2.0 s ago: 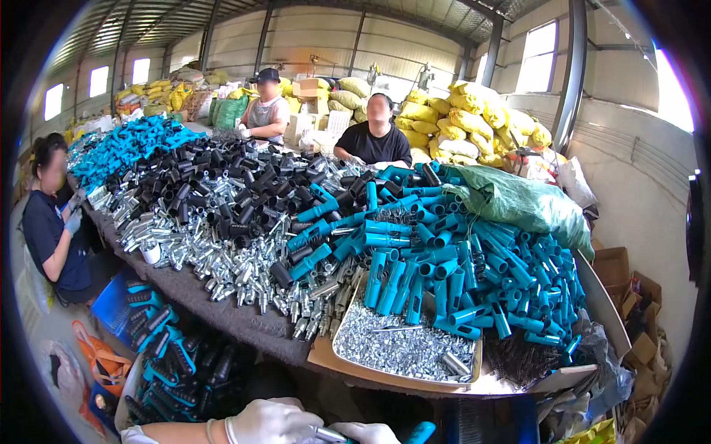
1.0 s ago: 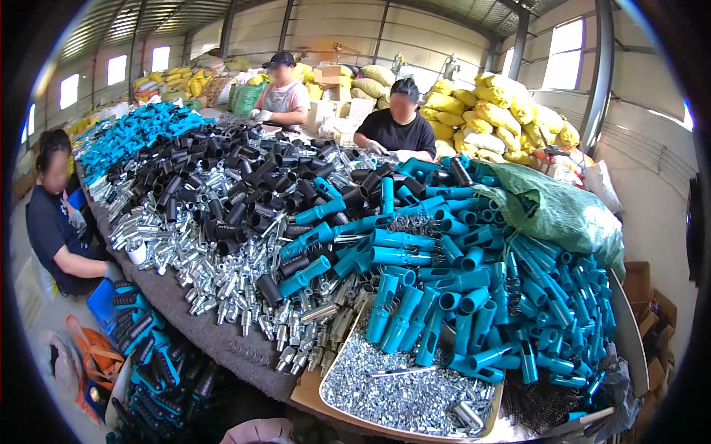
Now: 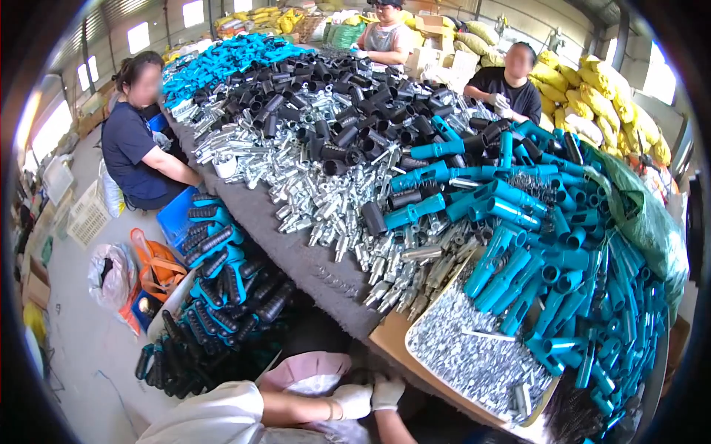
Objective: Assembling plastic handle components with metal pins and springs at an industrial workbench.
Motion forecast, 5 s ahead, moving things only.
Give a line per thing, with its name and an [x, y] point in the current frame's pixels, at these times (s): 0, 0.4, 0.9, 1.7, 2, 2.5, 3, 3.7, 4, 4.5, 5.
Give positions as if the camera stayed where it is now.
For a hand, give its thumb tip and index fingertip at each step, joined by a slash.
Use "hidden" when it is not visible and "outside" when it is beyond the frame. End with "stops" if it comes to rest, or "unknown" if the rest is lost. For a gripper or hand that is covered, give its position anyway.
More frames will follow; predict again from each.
assembled teal and black handle: [369, 400] [374, 398] [381, 396] [276, 312] [281, 314] hidden hidden hidden hidden hidden hidden
silver metal cylinder: [422, 254] [422, 254] [422, 254] [422, 254] [422, 254] [422, 254] [422, 254] [419, 257] [429, 276] [353, 381] [320, 360]
silver metal shaft fitting: hidden hidden hidden hidden hidden hidden hidden hidden [399, 161] [341, 355] [323, 344]
left hand: [371, 401]/[369, 398] [374, 401]/[371, 399] [373, 401]/[375, 392] [283, 319]/[280, 295] [319, 344]/[320, 339] [341, 320]/[329, 307] [331, 315]/[333, 304] [387, 180]/[387, 182] [391, 178]/[389, 176] [348, 384]/[358, 362] [323, 380]/[329, 329]
right hand: [377, 372]/[385, 365] [381, 372]/[385, 365] [403, 368]/[401, 361] [410, 390]/[403, 385] [401, 389]/[399, 384] [399, 391]/[396, 388] [373, 390]/[367, 386] [436, 255]/[435, 253] [437, 288]/[445, 269] [344, 390]/[361, 372] [341, 320]/[354, 308]

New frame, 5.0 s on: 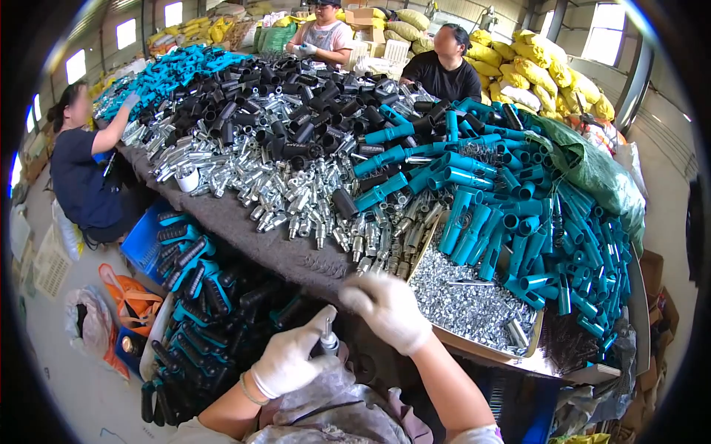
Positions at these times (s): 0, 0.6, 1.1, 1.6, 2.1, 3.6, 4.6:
silver metal cylinder: [330, 342] [325, 338] [368, 378] [374, 383] [384, 385] [412, 405] [404, 408]
silver metal shaft fitting: [328, 326] [295, 313] [349, 353] [352, 356] [367, 369] [394, 405] [389, 403]
wide wire coil spring: [353, 294] [370, 367] [382, 396] [377, 399] [388, 397] [432, 409] hidden
left hand: [336, 362]/[331, 310] [332, 350]/[318, 293] [369, 386]/[372, 338] [378, 387]/[381, 333] [387, 389]/[379, 338] [404, 414]/[410, 400] [395, 419]/[400, 401]
right hand: [340, 298]/[346, 287] [379, 380]/[381, 372] [383, 404]/[379, 398] [378, 408]/[377, 398] [389, 403]/[384, 396] [449, 411]/[441, 401] [422, 417]/[419, 403]

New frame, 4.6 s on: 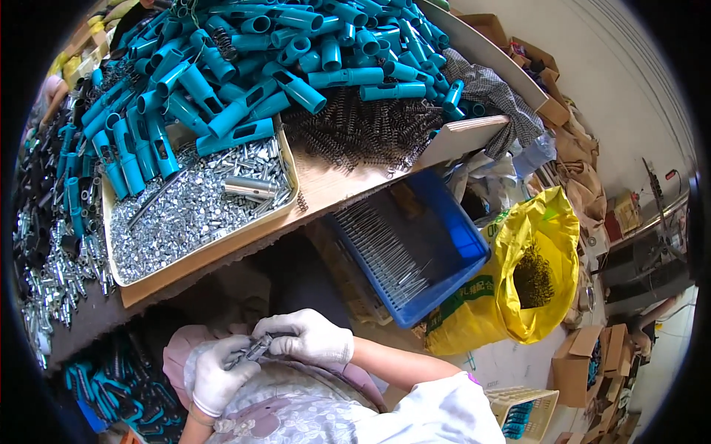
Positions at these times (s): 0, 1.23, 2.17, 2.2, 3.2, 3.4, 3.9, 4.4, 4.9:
silver metal cylinder: [258, 349] [241, 344] [238, 341] [239, 340] [178, 361] [183, 369] [213, 381] [221, 377] [225, 380]
silver metal shaft fitting: [235, 360] [221, 363] [225, 363] [226, 363] [175, 387] [178, 393] [202, 400] [209, 397] [212, 398]
wide wire coil spring: hidden [253, 334] [247, 326] [248, 322] [177, 340] [185, 349] [220, 361] [228, 358] [229, 365]
thin metal rod: hidden hidden [305, 296] [289, 310] [192, 378] [217, 358] [231, 351] [234, 351] [236, 363]
left hand: [256, 369]/[246, 346] [237, 362]/[227, 350] [244, 367]/[229, 343] [246, 366]/[230, 344] [186, 386]/[172, 371] [195, 391]/[177, 375] [216, 398]/[201, 385] [223, 397]/[208, 385] [226, 393]/[215, 381]
right hand: [271, 350]/[258, 336] [335, 204]/[338, 188] [319, 283]/[320, 276] [301, 302]/[303, 294] [207, 377]/[210, 373] [232, 353]/[227, 348] [239, 350]/[235, 344] [238, 359]/[236, 348] [236, 376]/[225, 355]

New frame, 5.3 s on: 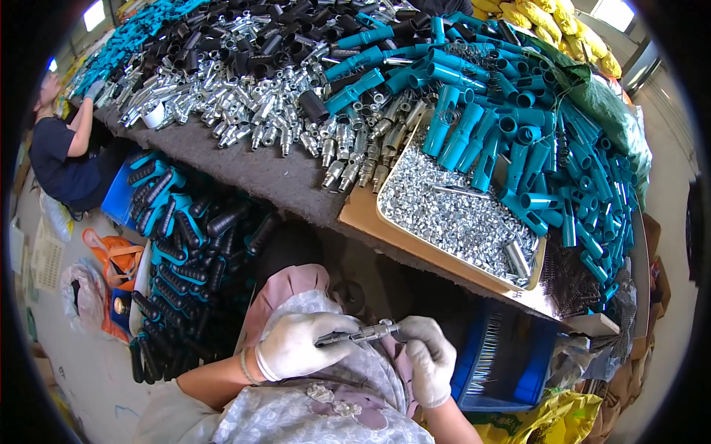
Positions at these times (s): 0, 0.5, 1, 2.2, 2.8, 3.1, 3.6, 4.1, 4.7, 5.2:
silver metal cylinder: [369, 333] [369, 338] [364, 335] [364, 325] [337, 353] hidden hidden hidden hidden hidden
silver metal shaft fitting: [332, 339] [332, 342] [329, 340] [327, 331] [325, 354] hidden hidden hidden hidden hidden
slotted teal plastic tube: [541, 201] [541, 201] [541, 201] [428, 337] [375, 355] [359, 362] [377, 347] [370, 339] [361, 336] [355, 341]
small silver pin: hidden hidden hidden hidden hidden hidden hidden [500, 229] [384, 322] hidden
left hand: [351, 349]/[353, 330] [352, 351]/[353, 334] [350, 350]/[352, 336] [343, 342]/[345, 325] [346, 373]/[355, 342] [360, 383]/[370, 347] [366, 365]/[385, 334] [348, 357]/[365, 328] [346, 349]/[354, 328] [353, 350]/[359, 328]
right hand: [408, 344]/[402, 334] [389, 353]/[385, 338] [383, 353]/[378, 334] [435, 351]/[431, 322] [381, 362]/[375, 337] [366, 367]/[356, 323] [519, 223]/[516, 226] [497, 233]/[496, 232] [395, 333]/[394, 323] [379, 344]/[375, 338]

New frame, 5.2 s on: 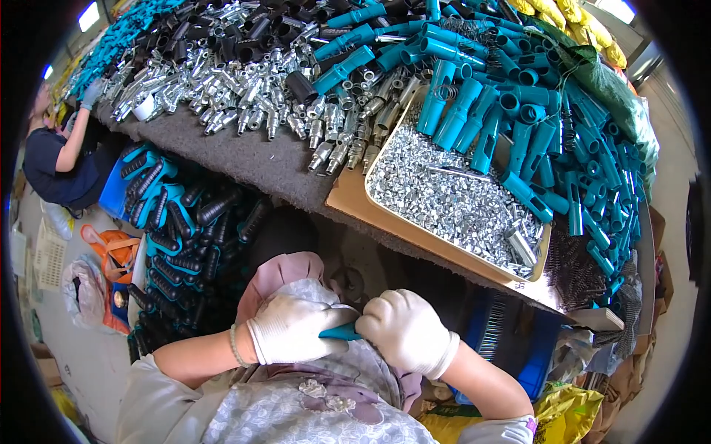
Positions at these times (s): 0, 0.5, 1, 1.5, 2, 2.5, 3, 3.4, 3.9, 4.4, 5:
slotted teal plastic tube: [347, 332] [352, 346] [357, 343] [357, 336] [369, 303] [378, 303] hidden hidden hidden hidden [367, 273]
left hand: [344, 342]/[351, 318] [343, 360]/[354, 335] [345, 355]/[359, 331] [334, 352]/[359, 321] [353, 322]/[363, 285] [360, 322]/[374, 291] [358, 318]/[381, 269] [361, 319]/[383, 275] [374, 328]/[387, 279] [366, 329]/[384, 309] [341, 302]/[351, 272]
right hand: [372, 335]/[368, 330] [359, 358]/[361, 342] [355, 356]/[362, 334] [357, 344]/[370, 329] [455, 194]/[461, 193] [479, 195]/[480, 187] [386, 305]/[383, 294] [384, 316]/[382, 300] [391, 316]/[379, 301] [476, 200]/[480, 190] [463, 189]/[469, 191]

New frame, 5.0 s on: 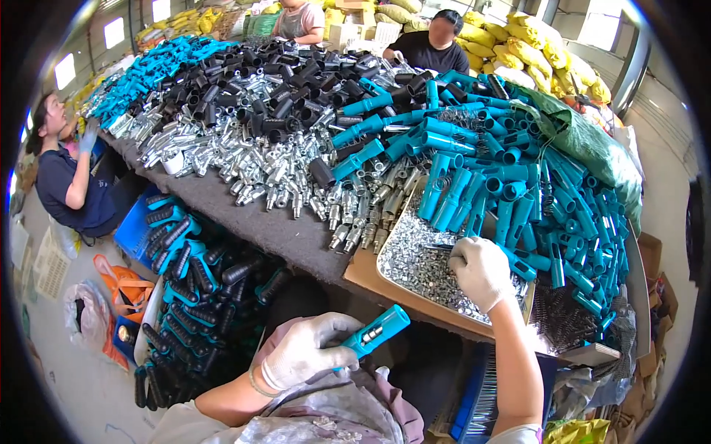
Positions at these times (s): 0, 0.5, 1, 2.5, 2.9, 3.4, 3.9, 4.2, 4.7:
silver metal shaft fitting: hidden [316, 365] [297, 356] [316, 392] [332, 399] hidden hidden hidden hidden
slotted teal plastic tube: [374, 332] [351, 309] [324, 305] [357, 353] [369, 374] [386, 374] [384, 365] [377, 371] [386, 352]
black plastic grip sleeve: [321, 172] [321, 172] [321, 172] [409, 329] [389, 354] [388, 373] [387, 364] [381, 371] [387, 351]
narrow dark coil spring: hidden hidden hidden hidden hidden [512, 342] [504, 350] [478, 348] [423, 342]
left hand: [353, 355]/[361, 332] [337, 329]/[345, 309] [306, 324]/[324, 305] [345, 364]/[360, 353] [361, 364]/[375, 363] [385, 394]/[392, 363] [384, 383]/[389, 356] [374, 394]/[384, 357] [396, 373]/[388, 339]
right hand: [452, 260]/[457, 261] [361, 324]/[375, 316] [306, 313]/[326, 286] [419, 331]/[417, 309] [402, 356]/[402, 328] [508, 342]/[524, 332] [505, 352]/[502, 345] [422, 368]/[420, 358] [553, 192]/[552, 187]

